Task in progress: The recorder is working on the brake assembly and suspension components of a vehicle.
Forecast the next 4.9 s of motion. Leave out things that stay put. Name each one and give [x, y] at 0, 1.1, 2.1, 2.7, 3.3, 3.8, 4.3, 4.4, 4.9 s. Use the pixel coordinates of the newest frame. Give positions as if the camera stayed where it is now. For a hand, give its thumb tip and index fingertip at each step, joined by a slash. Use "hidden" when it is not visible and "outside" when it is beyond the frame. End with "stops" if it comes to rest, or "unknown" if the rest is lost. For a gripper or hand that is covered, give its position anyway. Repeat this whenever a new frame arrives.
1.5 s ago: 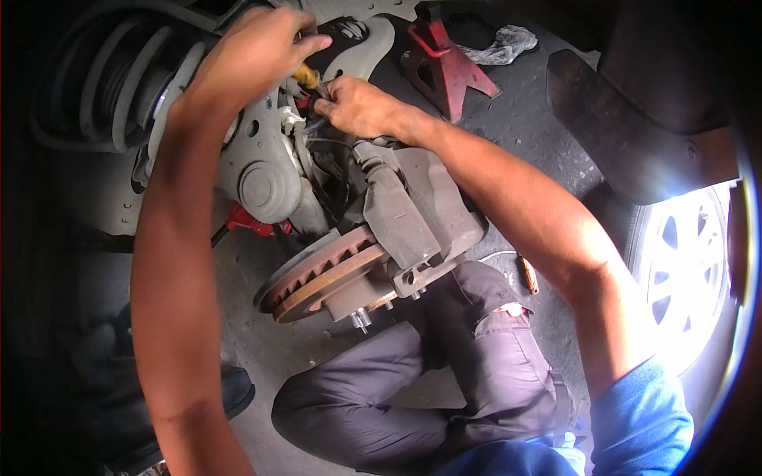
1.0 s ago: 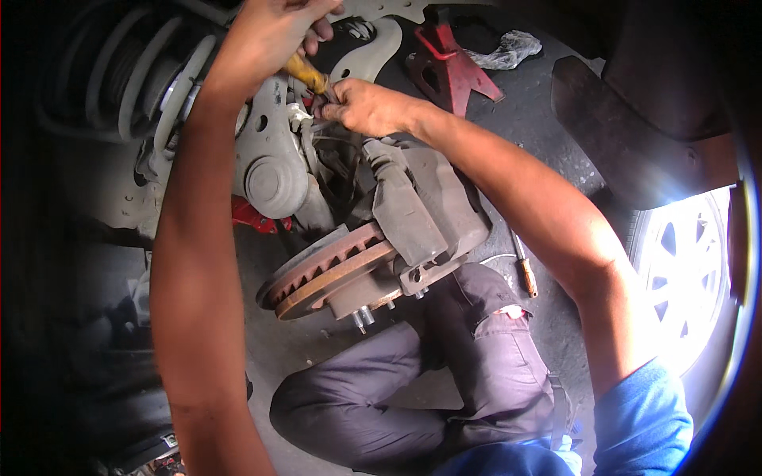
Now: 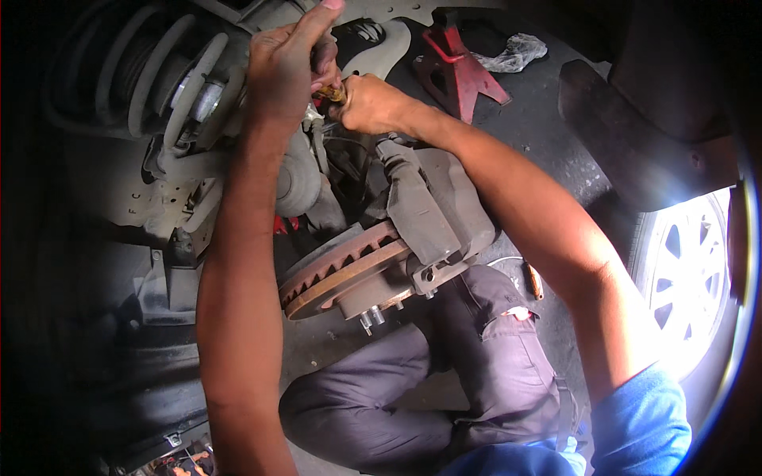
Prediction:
yellow-handled screwdriver: [335, 94] [336, 97] [331, 76] [325, 75] [347, 69] hidden hidden hidden [350, 84]
left hand: [331, 4]/[320, 60] [320, 20]/[313, 73] [366, 12]/[337, 6] outside/[342, 9] outside outside/[287, 23] outside/[303, 22] outside/[311, 21] outside/[318, 35]
right hand: [333, 113]/[346, 111] [357, 120]/[361, 117] [335, 136]/[342, 137] [325, 139]/[338, 121] [361, 122]/[367, 113] [355, 113]/[365, 109] [360, 122]/[367, 119] [362, 124]/[367, 123] [370, 134]/[374, 123]

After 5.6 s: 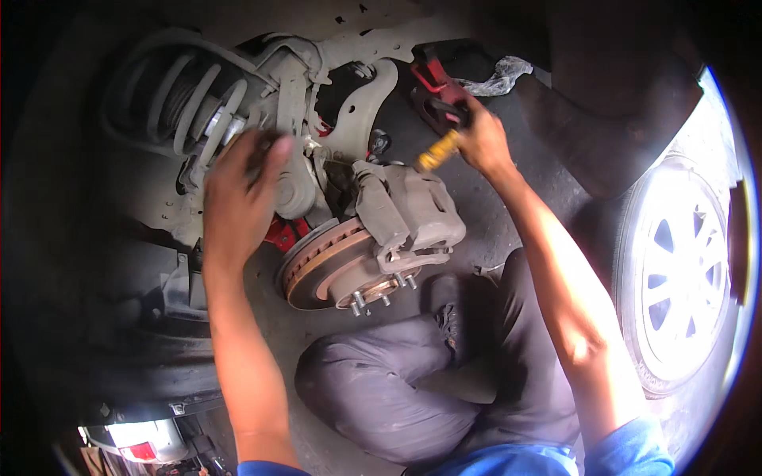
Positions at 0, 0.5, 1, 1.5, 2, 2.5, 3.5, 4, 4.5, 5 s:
yellow-handled screwdriver: [448, 144] [486, 257] hidden hidden hidden hidden [503, 259] stops
thin gray sensor cable with clip: hidden hidden hidden hidden hidden hidden [380, 106] [367, 121] [380, 124] [377, 133]
left hand: [287, 139]/[273, 137] [282, 238]/[299, 246] [221, 288]/[249, 274] [273, 286]/[286, 289] [260, 322]/[272, 326] [301, 332]/[298, 333] [299, 322]/[301, 324] [335, 138]/[330, 118] [358, 134]/[357, 121] [370, 138]/[359, 127]
right hand: [451, 126]/[459, 102] [497, 231]/[489, 222] [505, 250]/[502, 246] [503, 229]/[507, 227] [473, 212]/[469, 200] [416, 185]/[411, 168] [391, 109]/[390, 112] [393, 130]/[386, 121] [396, 135]/[390, 133] [388, 136]/[380, 135]

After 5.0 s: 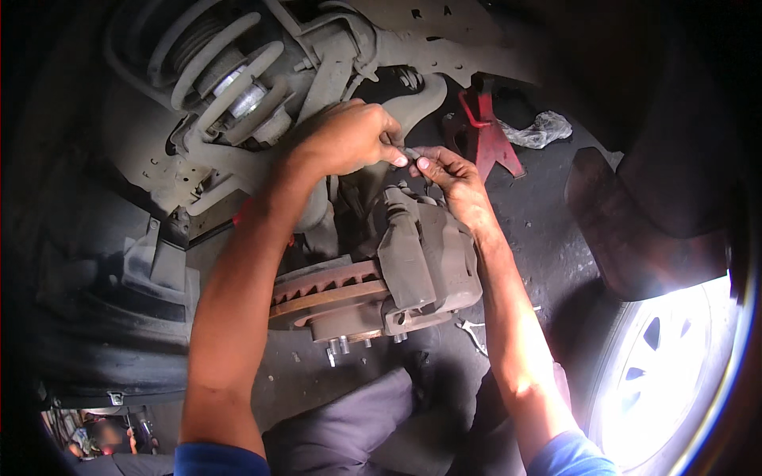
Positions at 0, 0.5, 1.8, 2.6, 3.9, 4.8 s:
silver metal pliers: [472, 331] [472, 331] [472, 331] [472, 333] [435, 156] [427, 158]
left hand: [400, 158]/[390, 141] [392, 148]/[394, 145] [390, 153]/[380, 144] [377, 159]/[376, 145] [388, 149]/[380, 141] [384, 153]/[377, 146]
right hand: [420, 161]/[410, 157] [413, 165]/[407, 156] [509, 196]/[506, 194] [454, 318]/[456, 313] [465, 178]/[454, 138] [454, 177]/[445, 143]

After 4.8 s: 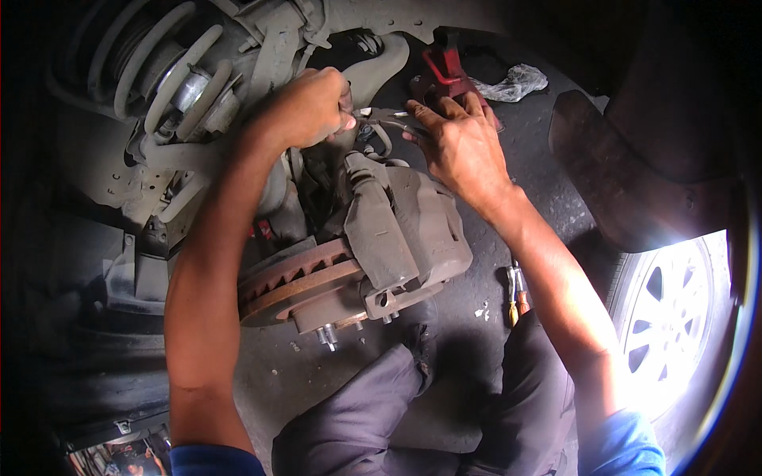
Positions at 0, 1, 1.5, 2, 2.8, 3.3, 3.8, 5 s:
silver metal pliers: [394, 119] [396, 118] [401, 120] [405, 101] [423, 101] [404, 100] [413, 82] [397, 103]
thin gray sensor cable with clip: [374, 126] [375, 121] [380, 124] [370, 114] [368, 112] [358, 108] [361, 101] [362, 113]
left hand: [347, 121]/[339, 115] [348, 119]/[337, 112] [350, 118]/[341, 111] [355, 120]/[341, 109] [356, 106]/[341, 113] [343, 109]/[341, 108] [349, 117]/[352, 110] [351, 125]/[351, 117]
right hand: [428, 137]/[413, 102] [423, 124]/[417, 105] [432, 127]/[439, 120] [376, 120]/[386, 129] [376, 114]/[377, 105] [363, 111]/[370, 110] [373, 96]/[396, 79] [367, 121]/[382, 119]

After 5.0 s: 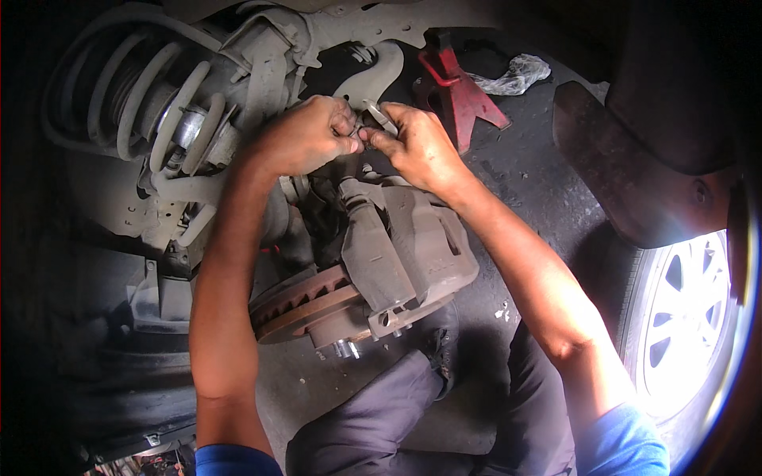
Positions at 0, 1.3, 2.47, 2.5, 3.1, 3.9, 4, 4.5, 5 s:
silver metal pliers: [386, 121] [383, 125] [384, 116] [383, 118] [401, 111] [424, 105] [425, 118] [396, 131] [395, 130]
thin gray sensor cable with clip: [360, 129] [369, 100] [356, 90] [355, 94] [359, 137] [355, 136] [364, 131] [356, 131] [358, 130]
left hand: [350, 142]/[350, 134] [359, 111]/[358, 109] [355, 110]/[352, 103] [355, 110]/[353, 100] [351, 140]/[342, 131] [340, 134]/[332, 132] [347, 129]/[341, 128] [338, 124]/[341, 120] [335, 130]/[337, 120]
right hand: [365, 137]/[380, 133] [362, 141]/[365, 124] [363, 138]/[370, 141] [362, 137]/[369, 141] [377, 132]/[390, 130] [416, 105]/[403, 102] [417, 135]/[419, 121] [416, 154]/[410, 126] [417, 158]/[423, 147]

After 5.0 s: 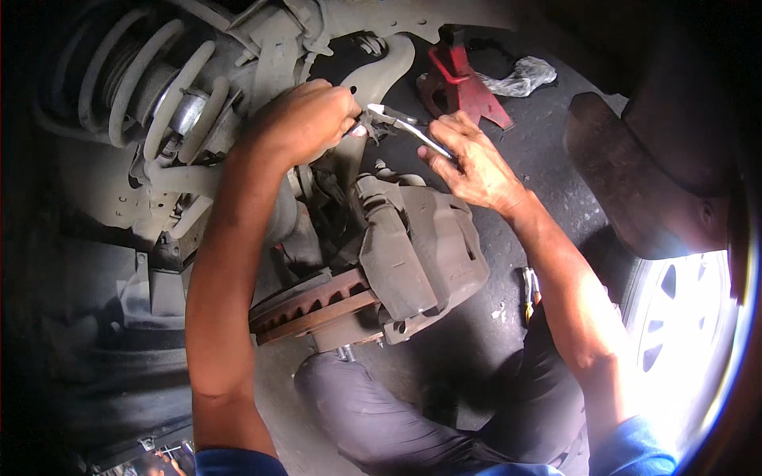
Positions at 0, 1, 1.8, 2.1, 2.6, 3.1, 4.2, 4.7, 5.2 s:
silver metal pliers: [407, 126] [403, 128] [404, 128] [408, 128] [410, 134] [413, 136] [409, 139] [416, 141] [413, 145]
left hand: [344, 122]/[345, 112] [344, 124]/[342, 118] [344, 120]/[352, 113] [352, 114]/[358, 101] [352, 120]/[356, 100] [358, 119]/[362, 105] [353, 130]/[353, 119] [354, 126]/[362, 112] [351, 126]/[366, 108]
right hand: [429, 156]/[435, 145] [422, 154]/[425, 140] [419, 145]/[436, 160] [422, 147]/[435, 160] [424, 154]/[437, 166] [428, 158]/[438, 170] [431, 160]/[448, 153] [423, 156]/[449, 145] [422, 162]/[442, 163]

